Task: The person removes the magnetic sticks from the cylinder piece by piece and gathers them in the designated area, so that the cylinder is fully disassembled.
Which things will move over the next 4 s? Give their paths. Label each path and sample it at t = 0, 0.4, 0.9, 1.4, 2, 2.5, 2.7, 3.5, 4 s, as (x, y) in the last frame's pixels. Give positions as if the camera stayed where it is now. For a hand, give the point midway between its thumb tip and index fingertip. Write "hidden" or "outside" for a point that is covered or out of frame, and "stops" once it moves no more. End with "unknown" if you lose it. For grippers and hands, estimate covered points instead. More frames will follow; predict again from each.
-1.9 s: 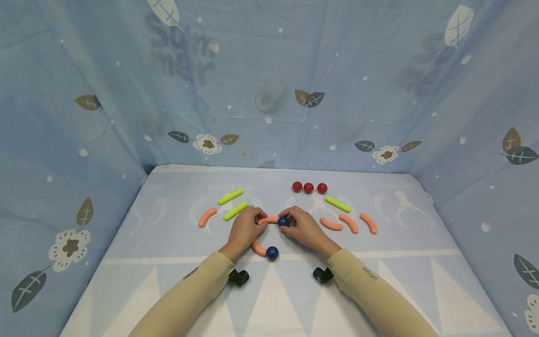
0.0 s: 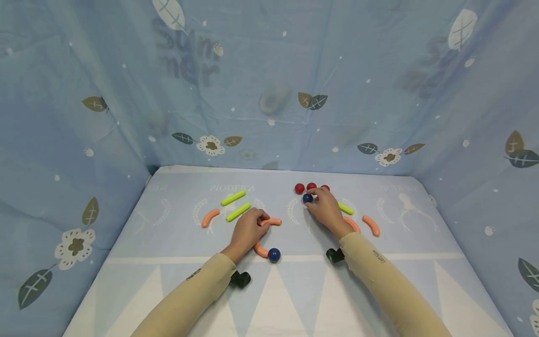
blue magnetic ball: hidden hidden hidden (256, 229) (256, 228) (267, 221) stops
curved orange magnetic stick: (270, 221) (271, 222) (272, 222) (271, 222) (271, 223) (282, 220) (283, 219) (291, 219) (307, 211)
curved orange magnetic stick: (259, 250) (259, 250) (259, 250) (259, 250) (259, 249) (263, 238) stops
right hand: (304, 199) (305, 202) (298, 209) (282, 217) (265, 223) (278, 219) (280, 220) (287, 219) (302, 211)

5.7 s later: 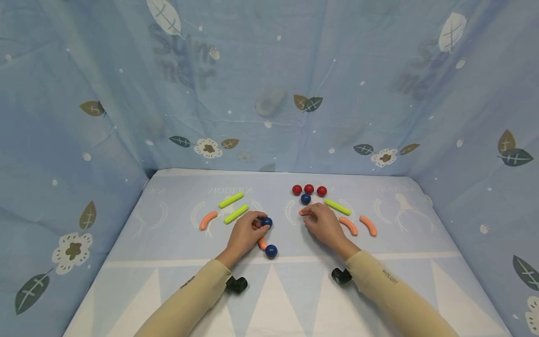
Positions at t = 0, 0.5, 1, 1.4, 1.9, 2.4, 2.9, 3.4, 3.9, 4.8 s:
blue magnetic ball: (271, 251) (271, 251) (272, 251) (273, 243) (275, 240) (275, 240) (282, 224) (289, 202) stops
curved orange magnetic stick: (261, 242) (261, 240) (262, 240) (262, 231) stops
left hand: (266, 222) (264, 222) (260, 224) (262, 228) (266, 236) stops
right hand: (301, 217) (283, 234) (267, 251) (268, 243) (269, 240) (270, 241) (278, 225) (285, 202) stops

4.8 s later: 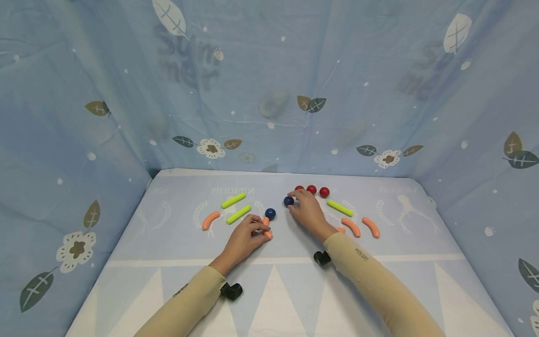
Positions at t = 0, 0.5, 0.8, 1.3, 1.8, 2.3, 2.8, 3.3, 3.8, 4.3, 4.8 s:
blue magnetic ball: (270, 214) (270, 214) (271, 214) (275, 220) (278, 227) (277, 228) (278, 222) (274, 200) (275, 193) stops
right hand: (286, 202) (272, 210) (267, 215) (270, 220) (273, 228) (272, 229) (273, 223) (270, 200) (271, 192) stops

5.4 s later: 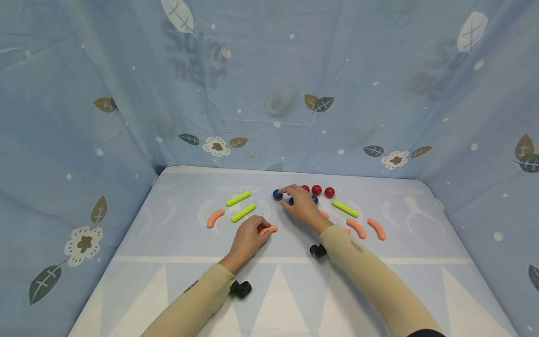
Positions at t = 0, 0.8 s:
curved orange magnetic stick: (267, 229) (255, 231)
left hand: (268, 230) (256, 231)
right hand: (277, 197) (281, 216)

